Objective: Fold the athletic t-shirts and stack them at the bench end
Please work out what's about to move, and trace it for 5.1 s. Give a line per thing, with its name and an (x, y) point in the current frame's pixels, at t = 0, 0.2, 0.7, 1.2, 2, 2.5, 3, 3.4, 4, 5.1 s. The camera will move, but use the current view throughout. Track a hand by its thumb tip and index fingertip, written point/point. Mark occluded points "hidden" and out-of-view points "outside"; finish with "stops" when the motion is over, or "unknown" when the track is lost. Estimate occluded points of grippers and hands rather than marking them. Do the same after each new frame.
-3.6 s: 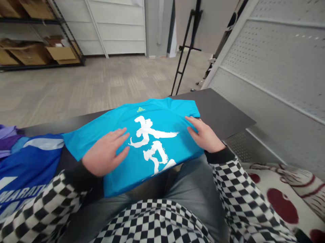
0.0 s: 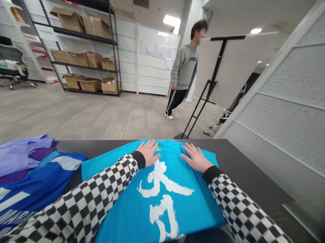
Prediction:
turquoise t-shirt with white calligraphy: (160, 190) (160, 190) (160, 190) (160, 192) (150, 194) (151, 195) (154, 191) (151, 194) (150, 196) (151, 200)
left hand: (159, 155)/(156, 144) (162, 159)/(159, 147) (161, 161)/(162, 152) (116, 174)/(122, 171) (115, 178)/(123, 175) (133, 180)/(139, 171) (135, 166)/(132, 167) (130, 165)/(128, 170) (130, 167)/(125, 171) (173, 154)/(173, 145)
right hand: (181, 155)/(182, 146) (179, 157)/(180, 148) (208, 155)/(208, 152) (205, 147)/(206, 149) (129, 167)/(131, 160) (165, 151)/(161, 148) (171, 140)/(167, 138) (169, 139)/(168, 142) (166, 140)/(167, 143) (211, 235)/(213, 224)

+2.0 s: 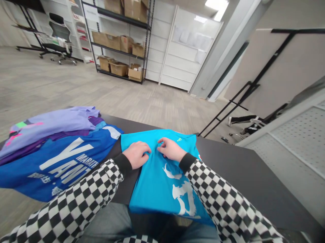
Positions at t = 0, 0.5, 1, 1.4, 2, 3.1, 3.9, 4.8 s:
turquoise t-shirt with white calligraphy: (170, 177) (174, 177) (174, 175) (170, 177) (167, 179) (170, 182) (168, 185) (174, 185)
left hand: (145, 155)/(151, 155) (162, 160)/(166, 155) (162, 150)/(159, 150) (158, 148)/(155, 151) (157, 149)/(153, 152) (195, 149)/(195, 142) (195, 149)/(195, 141) (209, 162)/(207, 159)
right hand: (156, 149)/(158, 144) (190, 144)/(186, 141) (196, 136)/(191, 134) (194, 135)/(191, 138) (189, 135)/(190, 138) (223, 228)/(226, 221) outside (215, 228)/(210, 232)

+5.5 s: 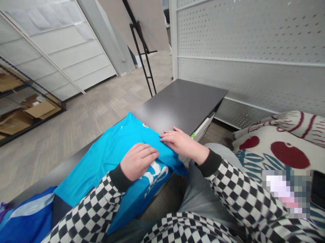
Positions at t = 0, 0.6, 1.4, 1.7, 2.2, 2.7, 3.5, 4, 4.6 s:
turquoise t-shirt with white calligraphy: (133, 162) (135, 165) (133, 164) (134, 162) (133, 163) (134, 164) (139, 161) stops
left hand: (154, 158)/(160, 155) (141, 151)/(142, 139) (132, 154)/(121, 160) (113, 146)/(108, 152) (116, 150)/(108, 155) (123, 139)/(119, 133) (131, 143)/(123, 132) (133, 144)/(125, 132) (117, 146)/(111, 136)
right hand: (164, 142)/(159, 143) (166, 143)/(159, 142) (168, 143)/(159, 141) (165, 143)/(159, 142) (165, 143)/(159, 142) (163, 141)/(158, 138) (132, 124)/(133, 115) (131, 122)/(130, 113) (130, 125)/(130, 114)

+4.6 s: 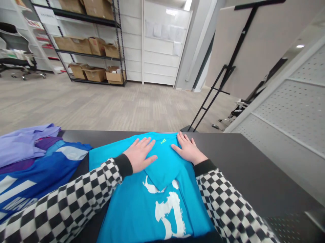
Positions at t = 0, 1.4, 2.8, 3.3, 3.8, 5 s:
turquoise t-shirt with white calligraphy: (158, 186) (165, 186) (167, 187) (165, 186) (165, 185) (166, 190)
left hand: (153, 156)/(152, 141) (165, 137)/(165, 135) (148, 134)/(151, 130) (160, 151)/(160, 139) (151, 152)/(152, 146) outside
right hand: (172, 144)/(177, 133) (181, 146)/(183, 150) (184, 153)/(189, 156) (183, 153)/(189, 156) (183, 151)/(190, 155) (158, 168)/(151, 153)

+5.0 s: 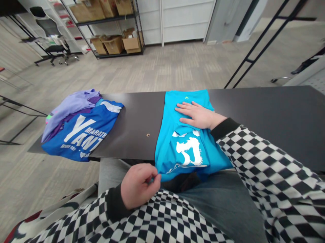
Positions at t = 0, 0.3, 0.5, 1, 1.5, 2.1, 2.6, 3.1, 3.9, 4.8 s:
left hand: (158, 175)/(154, 184) (172, 182)/(165, 189) (178, 168)/(168, 172) (181, 156)/(172, 161) (192, 156)/(180, 166) (178, 138)/(171, 142) (164, 117)/(167, 110) (170, 104)/(171, 97) (173, 102)/(175, 94) (177, 106)/(175, 95)
right hand: (180, 120)/(174, 109) (180, 120)/(174, 109) (180, 120)/(174, 109) (180, 120)/(174, 109) (180, 120)/(174, 109) (184, 118)/(179, 107) (187, 115)/(183, 106) (186, 117)/(183, 106) (200, 102)/(196, 96) (202, 102)/(197, 95)

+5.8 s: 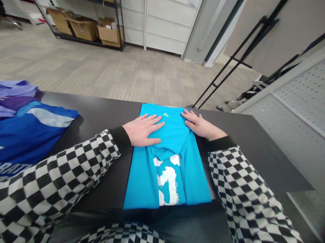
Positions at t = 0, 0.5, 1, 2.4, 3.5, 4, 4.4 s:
turquoise t-shirt with white calligraphy: (167, 157) (167, 157) (167, 157) (167, 157) (163, 152) (169, 169) (171, 170)
left hand: (162, 142)/(166, 124) (168, 144)/(172, 128) (173, 157)/(177, 137) (127, 219)/(129, 212) (144, 234)/(146, 225) outside/(173, 228) outside
right hand: (185, 122)/(179, 114) (186, 120)/(181, 111) (180, 123)/(175, 115) (204, 207)/(200, 202) (175, 197)/(178, 197) outside outside

